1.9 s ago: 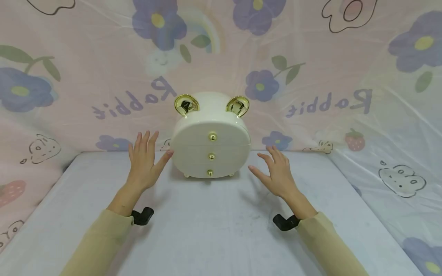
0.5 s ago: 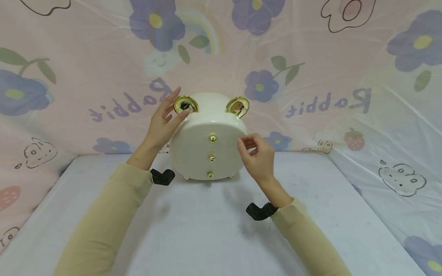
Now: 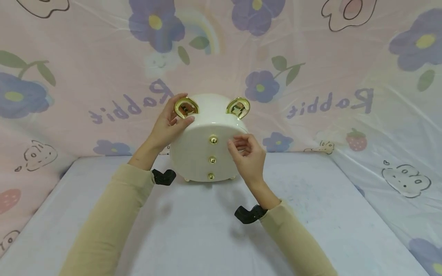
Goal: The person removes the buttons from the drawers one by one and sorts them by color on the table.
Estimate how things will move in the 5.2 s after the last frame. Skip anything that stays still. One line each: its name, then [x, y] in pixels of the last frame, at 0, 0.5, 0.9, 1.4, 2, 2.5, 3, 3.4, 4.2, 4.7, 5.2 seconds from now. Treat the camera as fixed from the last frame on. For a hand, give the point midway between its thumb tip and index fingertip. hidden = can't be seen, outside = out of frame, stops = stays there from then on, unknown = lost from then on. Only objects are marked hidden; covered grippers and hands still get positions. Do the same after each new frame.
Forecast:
cream arched drawer with gold knob: [212, 137] [212, 137] [211, 137] [212, 142] [213, 153] [214, 157] stops
right hand: [233, 140] [219, 141] [215, 141] [215, 149] [218, 164] [220, 169] [229, 167] [250, 144] [239, 136] [238, 142] [238, 147]

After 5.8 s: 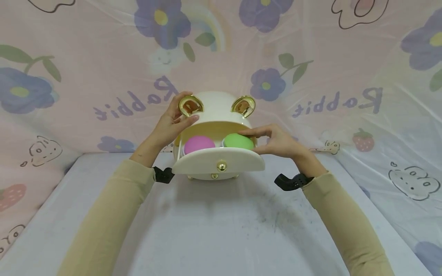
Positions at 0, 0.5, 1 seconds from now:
green button with white base: [238, 143] [241, 139] [249, 137]
right hand: [246, 144] [249, 136] [258, 131]

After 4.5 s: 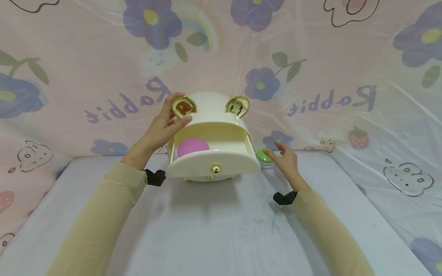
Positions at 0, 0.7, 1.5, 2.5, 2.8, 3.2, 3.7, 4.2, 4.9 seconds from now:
pink button with white base: [193, 147] [193, 147] [193, 147] [193, 147] [193, 147] [193, 147] [194, 148] [197, 146] [204, 139]
right hand: [273, 146] [283, 124] [274, 112] [224, 127] [208, 137] [199, 142] [198, 145] [200, 145] [208, 135]

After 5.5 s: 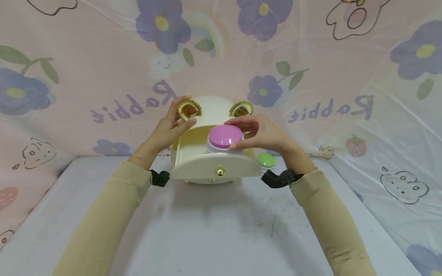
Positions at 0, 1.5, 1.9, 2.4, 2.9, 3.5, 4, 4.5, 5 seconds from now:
pink button with white base: [225, 140] [280, 148] [285, 158] [283, 167] [278, 175] [274, 181] [274, 183] stops
right hand: [230, 136] [285, 145] [290, 157] [287, 167] [281, 174] [277, 179] [277, 183] [275, 173] [277, 163]

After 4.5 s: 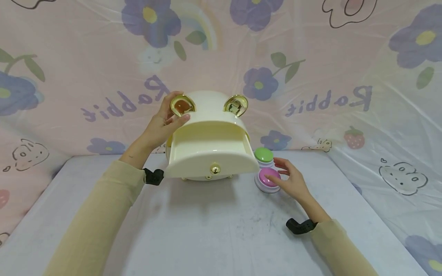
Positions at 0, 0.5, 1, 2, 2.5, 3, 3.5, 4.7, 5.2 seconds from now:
cream arched drawer with gold knob: [211, 158] [211, 158] [211, 158] [211, 158] [211, 158] [211, 158] [210, 149] [208, 136] [209, 136]
right hand: [273, 168] [273, 158] [269, 157] [238, 168] [223, 172] [217, 173] [215, 162] [212, 139] [215, 146]

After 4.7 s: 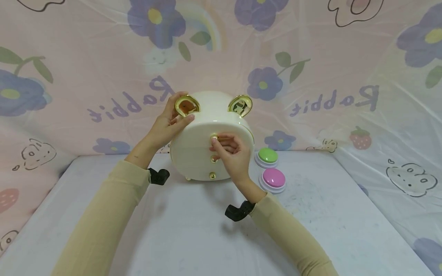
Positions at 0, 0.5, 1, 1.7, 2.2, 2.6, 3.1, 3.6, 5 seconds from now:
cream rectangular drawer with gold knob: [209, 158] [209, 158] [209, 158] [209, 158] [211, 158] [211, 162] [214, 170] [216, 175] [217, 185]
right hand: [216, 139] [220, 146] [220, 157] [216, 160] [216, 160] [217, 165] [219, 176] [219, 182] [220, 194]

